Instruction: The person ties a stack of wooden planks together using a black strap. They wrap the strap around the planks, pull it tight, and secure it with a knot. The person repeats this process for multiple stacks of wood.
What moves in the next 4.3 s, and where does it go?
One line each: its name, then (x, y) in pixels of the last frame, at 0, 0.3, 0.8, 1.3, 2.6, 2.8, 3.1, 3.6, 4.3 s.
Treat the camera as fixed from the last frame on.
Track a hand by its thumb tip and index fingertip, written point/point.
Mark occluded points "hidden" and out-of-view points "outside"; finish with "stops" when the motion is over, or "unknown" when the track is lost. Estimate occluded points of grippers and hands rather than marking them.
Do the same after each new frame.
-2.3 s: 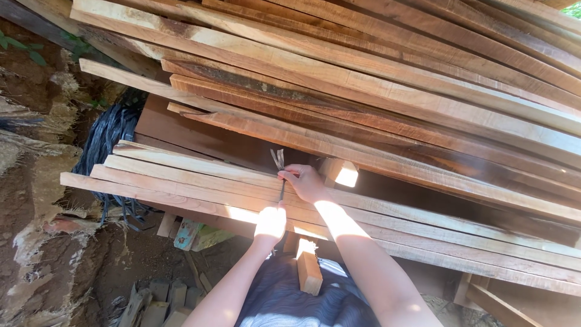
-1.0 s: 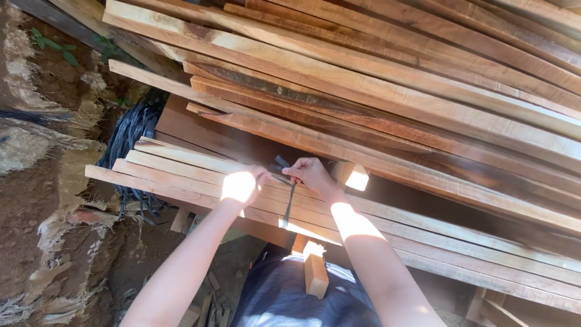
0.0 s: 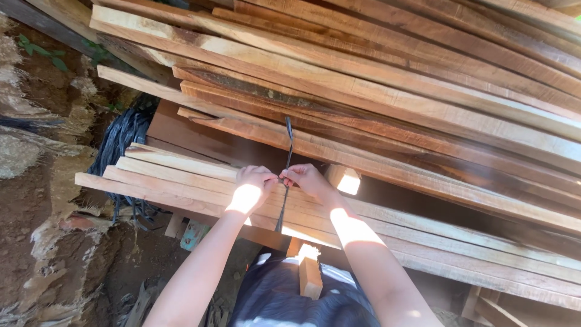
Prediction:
left hand: (275, 182)/(276, 181) (280, 179)/(279, 178) (282, 176)/(282, 179) (283, 180)/(283, 180) (275, 174)/(275, 174) (274, 173)/(274, 173) (279, 172)/(279, 169) (290, 157)/(282, 161) (290, 180)/(286, 175)
right hand: (284, 171)/(283, 180) (287, 170)/(285, 179) (287, 183)/(285, 174) (290, 182)/(288, 183) (293, 194)/(291, 193) (296, 194)/(292, 194) (287, 192)/(294, 189) (288, 196)/(294, 196) (294, 169)/(291, 171)

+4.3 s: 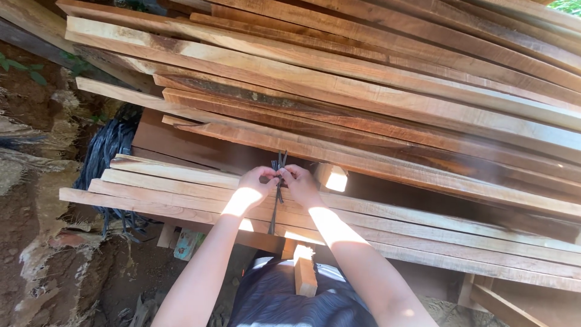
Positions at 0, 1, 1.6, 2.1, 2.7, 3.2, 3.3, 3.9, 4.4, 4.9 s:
left hand: (278, 182)/(275, 178) (253, 184)/(240, 175) (244, 192)/(252, 207) (248, 190)/(257, 204) (265, 218)/(262, 216) (267, 215)/(265, 214) (268, 214)/(265, 213) (210, 221)/(209, 216) (120, 213)/(128, 209) (133, 209)/(139, 204)
right hand: (282, 171)/(279, 174) (276, 178)/(281, 177) (271, 200)/(288, 188) (271, 195)/(285, 185) (296, 233)/(289, 186) (297, 240)/(289, 186) (297, 241)/(288, 187) (231, 220)/(243, 197) (137, 202)/(151, 202) (138, 208)/(149, 207)

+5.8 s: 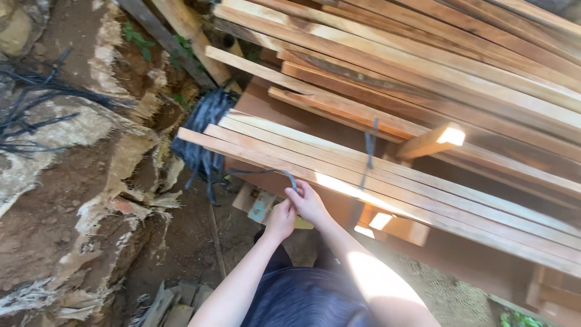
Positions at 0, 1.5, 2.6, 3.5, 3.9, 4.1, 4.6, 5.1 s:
black strap: (277, 173) (522, 224) (524, 229) (531, 239) (528, 244) (529, 244) (517, 244) (522, 249)
left hand: (293, 204)/(298, 209) (529, 233)/(513, 207) (516, 232)/(510, 204) (520, 213)/(493, 210) (511, 223)/(498, 213) (517, 235)/(511, 211) (513, 228)/(505, 210) (541, 223)/(496, 224)
right hand: (284, 192)/(288, 184) (507, 252)/(494, 256) (532, 233)/(492, 244) (530, 240)/(499, 240) (528, 247)/(494, 246) (530, 246)/(496, 245) (519, 244)/(482, 247) (536, 258)/(491, 257)

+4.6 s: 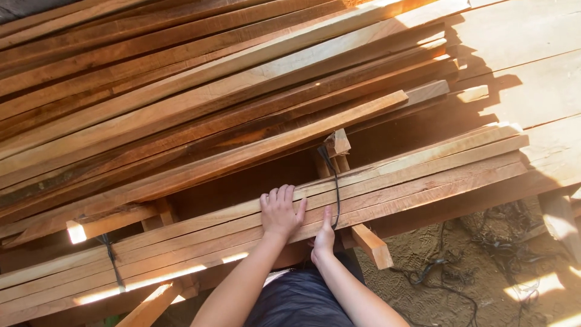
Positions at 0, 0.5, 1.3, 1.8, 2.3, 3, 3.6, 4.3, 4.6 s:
black strap: (338, 198) (343, 202) (336, 207) (332, 233) (348, 270) (321, 223) (300, 185) (315, 209) (307, 180)
left hand: (305, 201)/(292, 186) (318, 183)/(303, 198) (319, 220)/(307, 185) (310, 243)/(305, 197) (311, 240)/(304, 192) (307, 185)/(292, 192) (305, 188)/(307, 188) (302, 185)/(302, 193) (296, 179)/(300, 186)
right hand: (328, 206)/(318, 218) (343, 214)/(331, 222) (333, 221)/(326, 236) (348, 268)/(342, 269) (370, 290)/(364, 292) (315, 236)/(313, 237) (314, 246)/(313, 253) (329, 191)/(310, 194) (303, 192)/(299, 184)

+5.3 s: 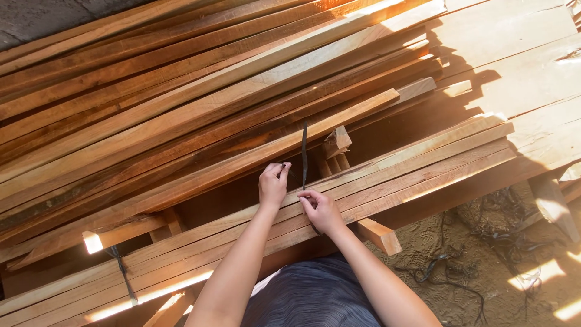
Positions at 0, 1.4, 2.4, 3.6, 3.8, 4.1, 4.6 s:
left hand: (288, 166)/(290, 168) (298, 177)/(298, 187) (298, 186)/(299, 185) (289, 167)/(295, 176) (288, 167)/(295, 176) (292, 169)/(297, 176) (296, 174)/(302, 184)
right hand: (303, 202)/(297, 198) (309, 178)/(303, 180) (307, 194)/(306, 191) (298, 186)/(297, 189) (298, 196)/(298, 198) stops

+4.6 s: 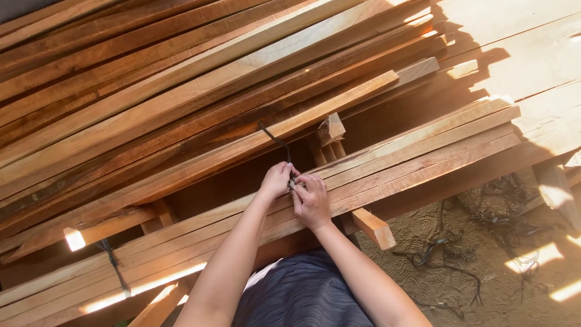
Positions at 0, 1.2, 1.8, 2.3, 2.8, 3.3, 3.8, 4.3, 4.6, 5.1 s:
left hand: (290, 166)/(297, 176) (295, 211)/(284, 187) (296, 229)/(289, 194) (295, 182)/(295, 180) (294, 164)/(298, 174) (290, 163)/(295, 172) (287, 199)/(279, 183) (288, 202)/(279, 184) (288, 200)/(278, 183) (291, 178)/(292, 176)
right hand: (291, 190)/(292, 190) (292, 193)/(293, 195) (290, 192)/(292, 195) (291, 192)/(293, 194) (292, 192)/(293, 196) (289, 199)/(292, 202) (292, 194)/(293, 199) stops

